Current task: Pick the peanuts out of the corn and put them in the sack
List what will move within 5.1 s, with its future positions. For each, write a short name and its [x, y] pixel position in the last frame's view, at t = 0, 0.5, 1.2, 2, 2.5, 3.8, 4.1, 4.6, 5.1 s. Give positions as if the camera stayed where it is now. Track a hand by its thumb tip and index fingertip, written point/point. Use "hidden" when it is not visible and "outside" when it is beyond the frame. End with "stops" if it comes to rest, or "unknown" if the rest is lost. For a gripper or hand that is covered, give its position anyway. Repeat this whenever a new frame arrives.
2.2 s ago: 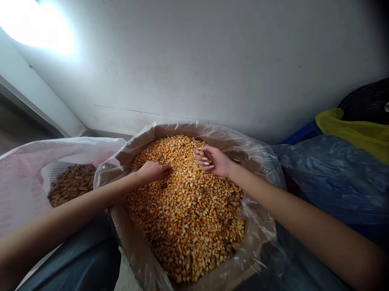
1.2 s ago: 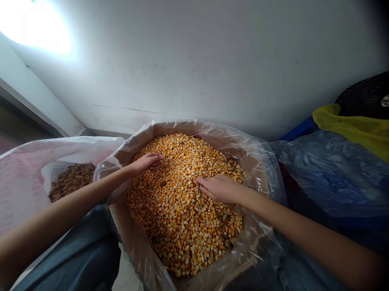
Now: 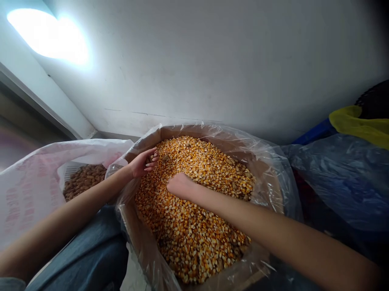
handful of peanuts: [204, 170] [188, 163] [206, 156] [225, 149] hidden hidden [250, 175] [245, 175] [243, 176]
handful of peanuts: [150, 160] [150, 155] [150, 149] [151, 155] [152, 160] hidden hidden [237, 218] hidden
left hand: [157, 150]/[155, 156] [168, 160]/[165, 157] [150, 141]/[154, 147] [156, 167]/[153, 167] [159, 156]/[157, 154] [185, 177]/[186, 181] [230, 225]/[228, 227] [250, 214]/[243, 225] [246, 232]/[246, 229]
right hand: [172, 187]/[172, 193] [186, 153]/[178, 159] [186, 144]/[187, 144] [218, 141]/[217, 142] [229, 162]/[232, 164] [235, 186]/[242, 191] [234, 168]/[237, 172] [233, 167]/[234, 170] [232, 169]/[232, 172]

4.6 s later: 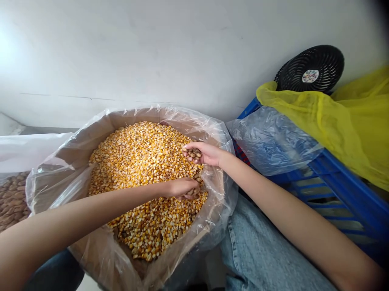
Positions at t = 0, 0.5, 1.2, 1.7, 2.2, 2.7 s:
left hand: [200, 186]/[196, 197] [201, 202]/[201, 199] [37, 151]/[58, 155] outside outside/[15, 168] [61, 185]/[81, 175]
right hand: [184, 148]/[185, 151] [183, 150]/[184, 153] [181, 152]/[180, 152] outside [122, 257]/[118, 246] [124, 204]/[119, 201]

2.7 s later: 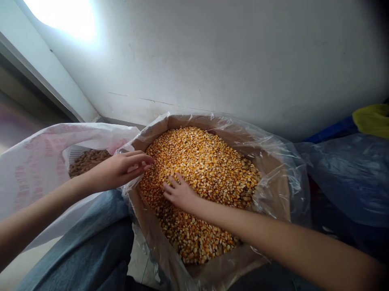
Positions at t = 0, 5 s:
left hand: [147, 169]/[155, 163] [188, 169]/[194, 157]

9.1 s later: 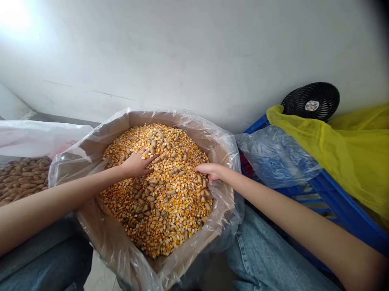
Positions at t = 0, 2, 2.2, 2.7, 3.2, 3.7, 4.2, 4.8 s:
handful of peanuts: hidden hidden hidden hidden [170, 127] [173, 127] [177, 127] [171, 118]
handful of peanuts: hidden hidden hidden hidden [150, 130] [138, 121] hidden hidden
left hand: [153, 169]/[157, 155] [150, 140]/[157, 140] [154, 125]/[158, 124] [161, 125]/[160, 125] [158, 134]/[154, 134] [140, 104]/[143, 116] [155, 133]/[150, 134] [148, 127]/[145, 132]
right hand: [194, 174]/[191, 175] [181, 125]/[177, 123] [184, 133]/[182, 131] [177, 126]/[175, 126] [165, 131]/[167, 130] [168, 130]/[173, 130] [172, 113]/[174, 123] [170, 110]/[165, 116]

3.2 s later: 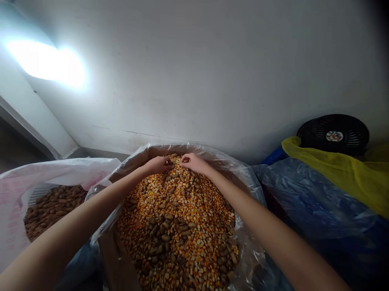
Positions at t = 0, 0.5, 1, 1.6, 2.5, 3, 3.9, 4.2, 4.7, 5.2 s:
handful of peanuts: [185, 160] [189, 160] [192, 160] [186, 152] [186, 155] [186, 157] [193, 162] [188, 171] [192, 169] [196, 168]
handful of peanuts: [167, 162] [158, 155] hidden hidden hidden [152, 157] [151, 161] [152, 162] [152, 165] [152, 167]
left hand: [174, 167]/[171, 166] [160, 142]/[162, 151] [172, 165]/[168, 166] [166, 160]/[163, 165] [163, 165]/[161, 168] [155, 150]/[156, 154] [155, 155]/[155, 160] [162, 163]/[157, 171] [166, 182]/[161, 180] [156, 158]/[158, 162]
right hand: [181, 163]/[182, 162] [183, 162]/[188, 162] [187, 148]/[189, 156] [185, 145]/[181, 150] [171, 166]/[172, 166] [182, 149]/[180, 153] [191, 151]/[187, 155] [180, 174]/[184, 176] [181, 181]/[181, 178] [195, 159]/[191, 163]

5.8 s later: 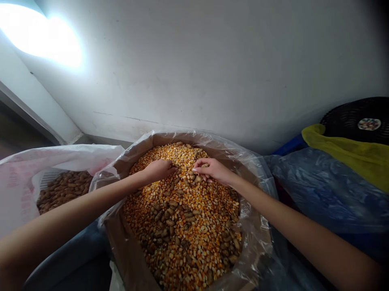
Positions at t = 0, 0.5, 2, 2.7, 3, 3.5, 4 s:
handful of peanuts: [204, 167] [199, 170] hidden [209, 188] [208, 189] [58, 182] hidden
handful of peanuts: [162, 160] [167, 164] hidden hidden [102, 176] hidden hidden
left hand: [177, 170]/[171, 170] [175, 157]/[173, 162] [183, 187]/[177, 181] [178, 177]/[171, 181] [110, 159]/[110, 171] [14, 180]/[27, 178] [136, 193]/[139, 189]
right hand: [193, 170]/[196, 171] [193, 173]/[192, 170] [196, 201]/[192, 198] [203, 180]/[198, 178] [201, 182]/[198, 180] [45, 162]/[68, 153] [176, 211]/[168, 206]

